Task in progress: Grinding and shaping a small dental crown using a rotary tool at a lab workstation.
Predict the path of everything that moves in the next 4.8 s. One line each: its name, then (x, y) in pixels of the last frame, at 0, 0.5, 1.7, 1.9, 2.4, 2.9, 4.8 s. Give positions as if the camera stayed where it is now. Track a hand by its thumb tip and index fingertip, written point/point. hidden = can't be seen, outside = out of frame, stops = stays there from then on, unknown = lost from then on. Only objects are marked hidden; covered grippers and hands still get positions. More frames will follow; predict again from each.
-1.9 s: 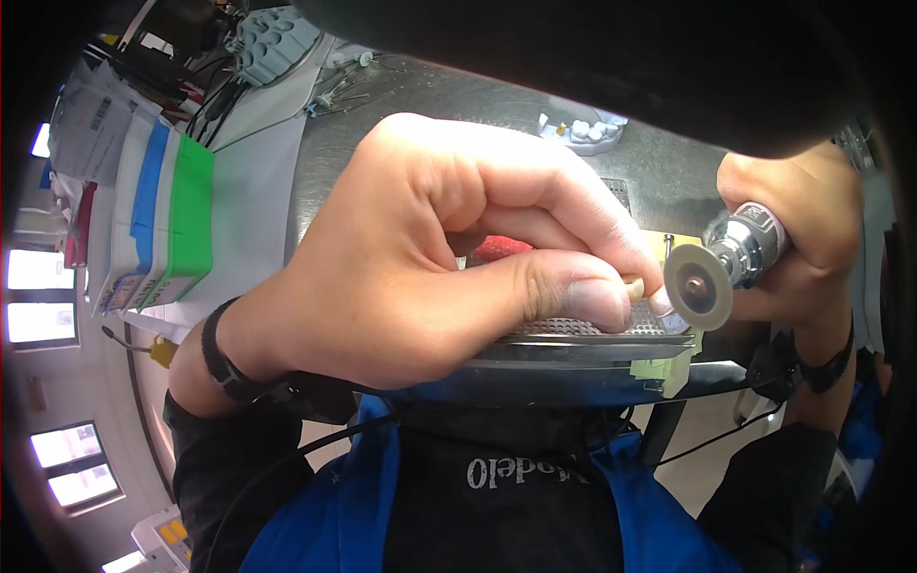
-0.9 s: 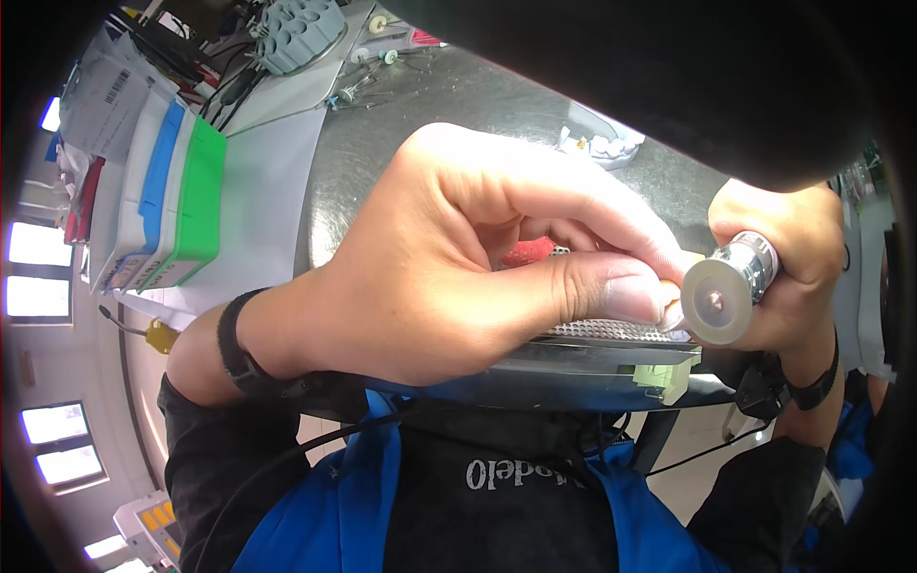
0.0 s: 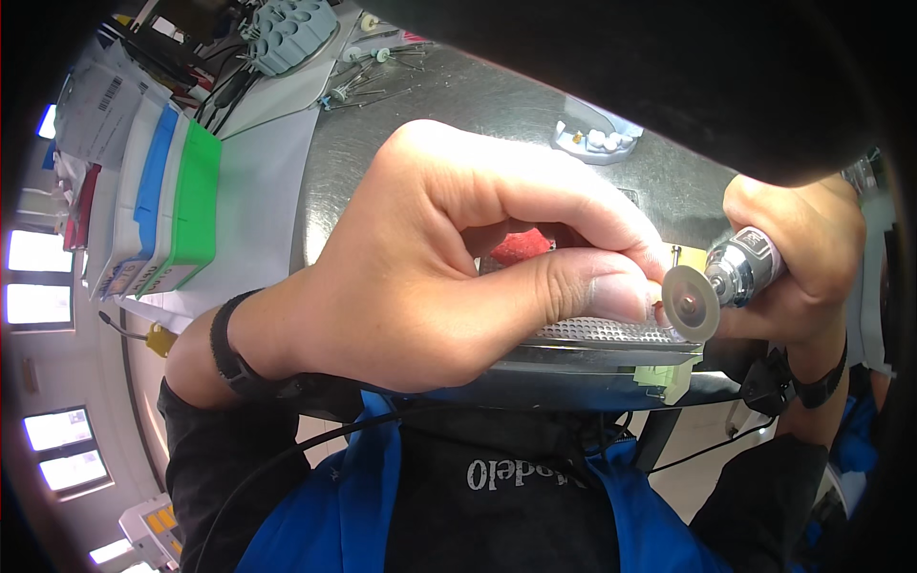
small ivory dental crown: (655, 292) (648, 292) (648, 295) (647, 295) (650, 290) (652, 289) (672, 272)
rotary handpiece: (745, 265) (739, 265) (741, 261) (740, 260) (748, 253) (740, 263) (778, 235)
grinding disc bit: (691, 304) (682, 304) (680, 300) (679, 299) (695, 287) (689, 299) (749, 261)
left hand: (620, 302)/(611, 287) (616, 299)/(605, 284) (613, 306)/(603, 280) (612, 309)/(604, 281) (609, 296)/(611, 273) (608, 292)/(621, 276) (609, 283)/(636, 263)
right hand: (669, 302)/(728, 205) (667, 305)/(725, 207) (662, 307)/(728, 216) (660, 311)/(725, 216) (671, 292)/(726, 213) (664, 295)/(734, 232) (682, 299)/(722, 215)

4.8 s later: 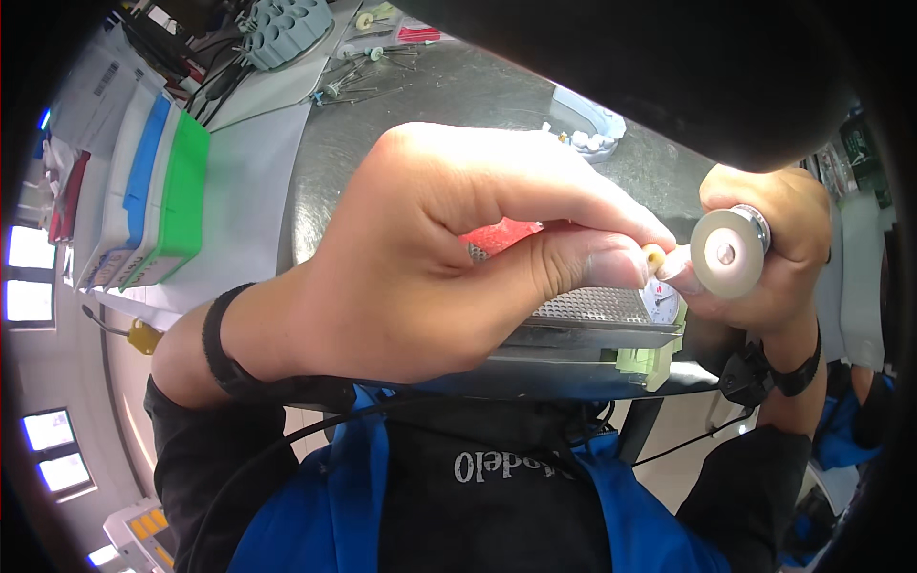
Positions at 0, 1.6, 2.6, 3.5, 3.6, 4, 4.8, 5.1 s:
small ivory dental crown: (653, 259) (641, 261) (637, 275) (635, 295) (635, 296) (633, 299) (649, 272) (644, 266)
rotary handpiece: (754, 229) (726, 255) (724, 268) (723, 275) (723, 274) (720, 278) (752, 255) (750, 251)
grinding disc bit: (726, 254) (664, 286) (660, 301) (661, 315) (661, 315) (657, 319) (724, 303) (719, 299)
left hand: (595, 270)/(619, 251) (627, 277)/(632, 250) (604, 293)/(611, 268) (594, 299)/(609, 267) (589, 297)/(609, 267) (583, 296)/(604, 267) (609, 289)/(657, 250) (606, 278)/(636, 250)
right hand: (662, 290)/(700, 211) (642, 288)/(719, 193) (641, 306)/(727, 199) (656, 283)/(726, 208) (654, 284)/(725, 208) (660, 281)/(724, 210) (682, 283)/(720, 209) (672, 282)/(716, 208)

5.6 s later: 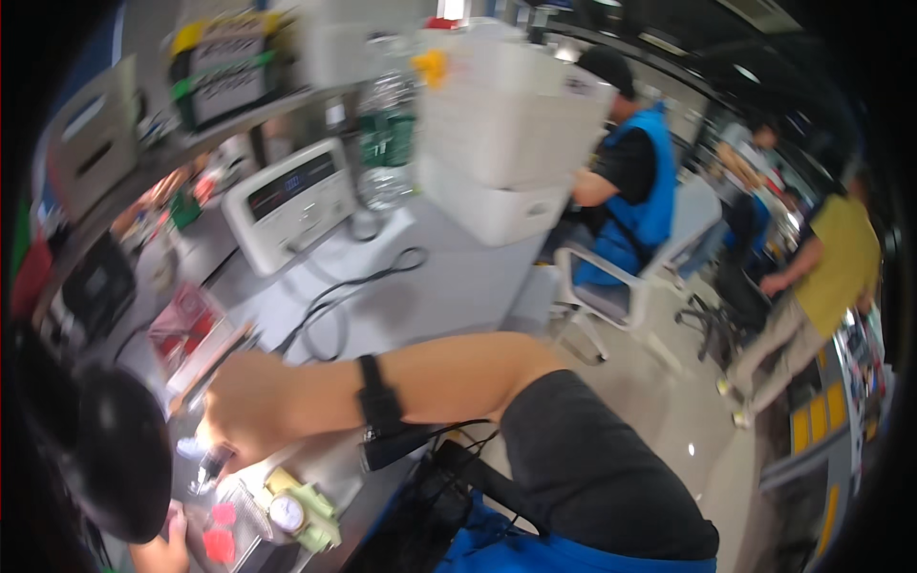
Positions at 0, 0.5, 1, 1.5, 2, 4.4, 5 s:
rotary handpiece: (215, 463) (194, 468) (181, 437) (184, 462) (188, 488) (246, 397) hidden
left hand: (175, 523)/(172, 513) (197, 497)/(190, 478) (202, 488)/(197, 466) (203, 504)/(196, 480) (180, 511)/(168, 487) (133, 482)/(136, 472) (159, 488)/(167, 483)
right hand: (237, 475)/(240, 445) (219, 455)/(225, 443) (209, 442)/(209, 409) (224, 497)/(203, 447) (215, 510)/(214, 470) (233, 422)/(213, 399) (234, 440)/(212, 414)

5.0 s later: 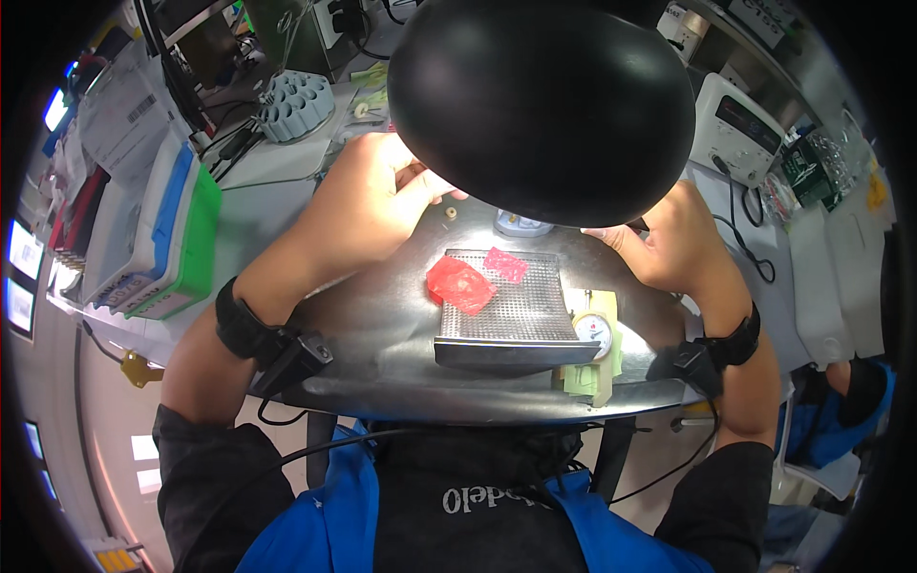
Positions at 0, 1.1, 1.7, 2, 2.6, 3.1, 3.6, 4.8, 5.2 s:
small ivory dental crown: (450, 215) hidden hidden hidden hidden hidden hidden hidden (545, 307)
rotary handpiece: hidden (541, 200) hidden hidden hidden hidden hidden (739, 368) (735, 335)
left hand: (443, 173)/(455, 178) (474, 202)/(480, 184) (537, 222)/(538, 200) (580, 226)/(583, 205) (601, 218)/(611, 198) (604, 214)/(617, 193) (591, 208)/(609, 185) (506, 324)/(503, 285) (530, 331)/(532, 284)
right hand: (593, 230)/(596, 190) (559, 241)/(569, 194) (463, 140)/(458, 127) (516, 170)/(531, 164) (490, 169)/(496, 166) (527, 188)/(512, 190) (578, 213)/(558, 203) (651, 377)/(657, 328) (665, 384)/(634, 297)

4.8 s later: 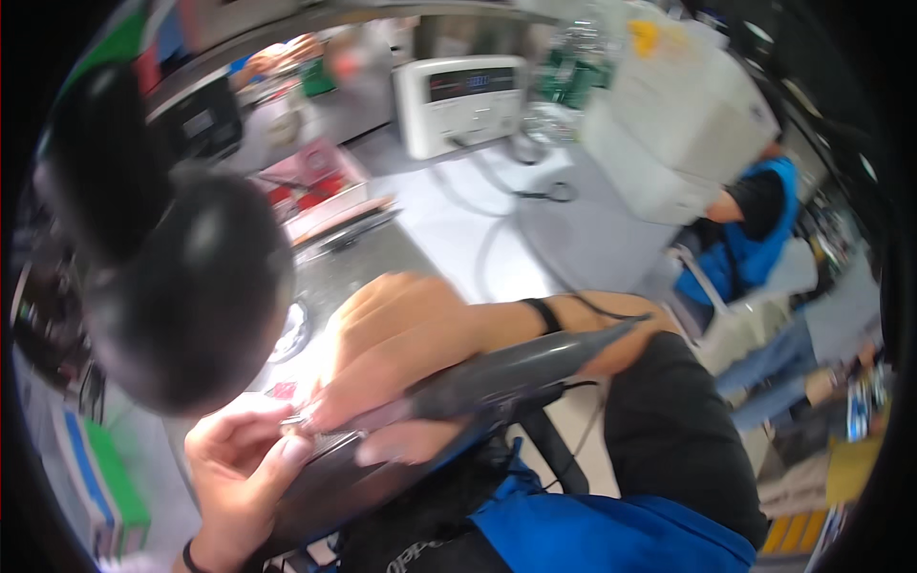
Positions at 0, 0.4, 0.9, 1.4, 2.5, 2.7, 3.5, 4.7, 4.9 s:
small ivory dental crown: hidden (313, 417) (315, 416) (304, 421) (307, 436) (311, 435) (312, 431) stops
rotary handpiece: (480, 384) (421, 379) (374, 440) (353, 419) (348, 428) (350, 427) (356, 417) (324, 440) (326, 440)
thin metal bur: hidden (331, 414) (334, 443) (323, 415) (319, 430) (320, 429) (323, 419) (295, 429) (296, 431)
left hand: (297, 445)/(282, 416) (311, 444)/(296, 405) (320, 445)/(298, 403) (293, 432)/(299, 407) (299, 447)/(301, 429) (305, 448)/(302, 429) (305, 444)/(303, 426) (297, 436)/(298, 417) (301, 437)/(300, 419)
right hand: (372, 454)/(328, 429) (388, 454)/(325, 398) (390, 470)/(342, 426) (378, 464)/(342, 402) (383, 475)/(326, 414) (387, 476)/(325, 416) (404, 480)/(339, 403) (351, 475)/(308, 425) (352, 476)/(310, 425)

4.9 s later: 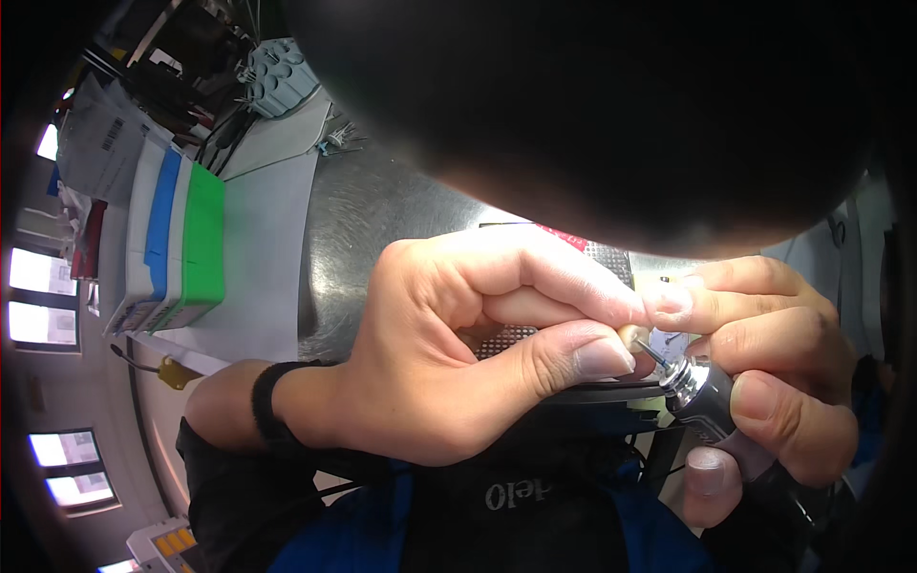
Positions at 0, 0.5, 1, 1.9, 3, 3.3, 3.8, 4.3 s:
rotary handpiece: (719, 411) (725, 407) (716, 410) (713, 409) (743, 396) (742, 393) (737, 390) (744, 390)
thin metal bur: (652, 352) (661, 354) (649, 351) (653, 353) (680, 347) (674, 347) (670, 344) (682, 347)
left hand: (609, 348)/(610, 313) (612, 353)/(607, 313) (615, 352)/(605, 307) (614, 356)/(601, 309) (614, 358)/(625, 314) (619, 367)/(625, 321) (616, 358)/(627, 317) (621, 365)/(624, 317)
right hand: (691, 471)/(750, 390) (696, 481)/(758, 386) (690, 479)/(750, 388) (685, 479)/(742, 398) (730, 480)/(778, 380) (726, 480)/(778, 373) (718, 480)/(769, 373) (705, 509)/(772, 373)

